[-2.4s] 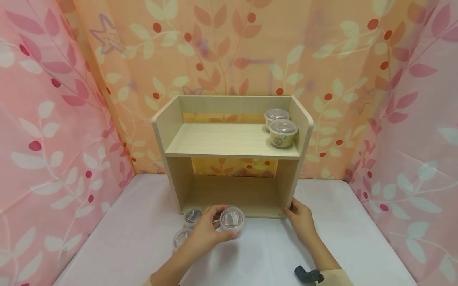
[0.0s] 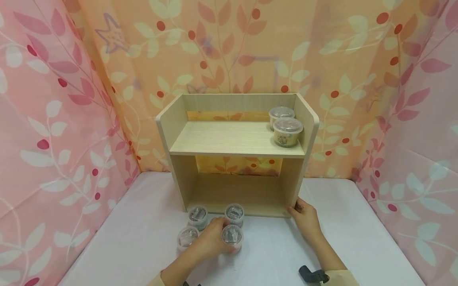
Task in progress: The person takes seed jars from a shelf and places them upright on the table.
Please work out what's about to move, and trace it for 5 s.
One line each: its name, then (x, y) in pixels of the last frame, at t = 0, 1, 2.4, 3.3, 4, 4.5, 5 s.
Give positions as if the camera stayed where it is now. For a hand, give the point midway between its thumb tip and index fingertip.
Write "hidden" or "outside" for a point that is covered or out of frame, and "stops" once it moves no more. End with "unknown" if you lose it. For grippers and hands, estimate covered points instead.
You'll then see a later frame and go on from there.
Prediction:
yellow-labelled seed jar with clear lid: (288, 132) (288, 132) (286, 131) (285, 131) (273, 131) (265, 130) (262, 130)
left hand: (232, 240) (239, 185) (285, 128) (286, 127) (274, 126) (267, 125) (263, 126)

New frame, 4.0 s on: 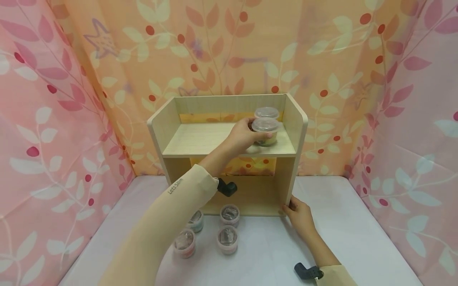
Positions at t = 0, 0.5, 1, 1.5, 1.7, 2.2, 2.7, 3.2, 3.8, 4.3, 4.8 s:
yellow-labelled seed jar with clear lid: (266, 131) (258, 130) (255, 131) (251, 129) (248, 127) (245, 137) (248, 155) (250, 172) (258, 194) (266, 209) (270, 220)
left hand: (264, 126) (258, 125) (254, 126) (251, 124) (247, 122) (244, 132) (247, 151) (249, 169) (257, 193) (265, 209) (271, 219)

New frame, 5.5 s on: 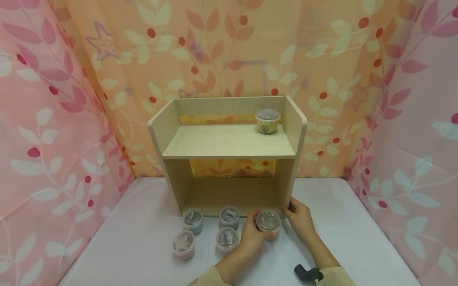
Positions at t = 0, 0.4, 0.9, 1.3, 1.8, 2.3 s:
left hand: (267, 224) (266, 222) (265, 222) (262, 216) (259, 198) (250, 114)

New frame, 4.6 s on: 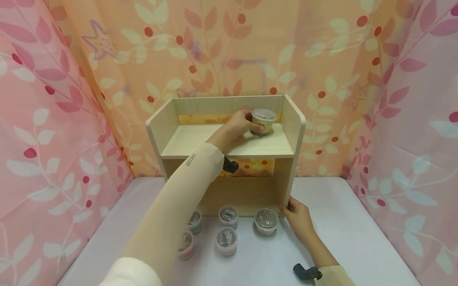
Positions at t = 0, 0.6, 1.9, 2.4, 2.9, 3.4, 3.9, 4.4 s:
yellow-labelled seed jar with clear lid: (263, 122) (262, 122) (248, 130) (251, 151) (257, 184) (263, 212) (263, 238) (268, 250)
left hand: (262, 122) (260, 121) (247, 133) (250, 154) (253, 187) (260, 215) (261, 241) (265, 254)

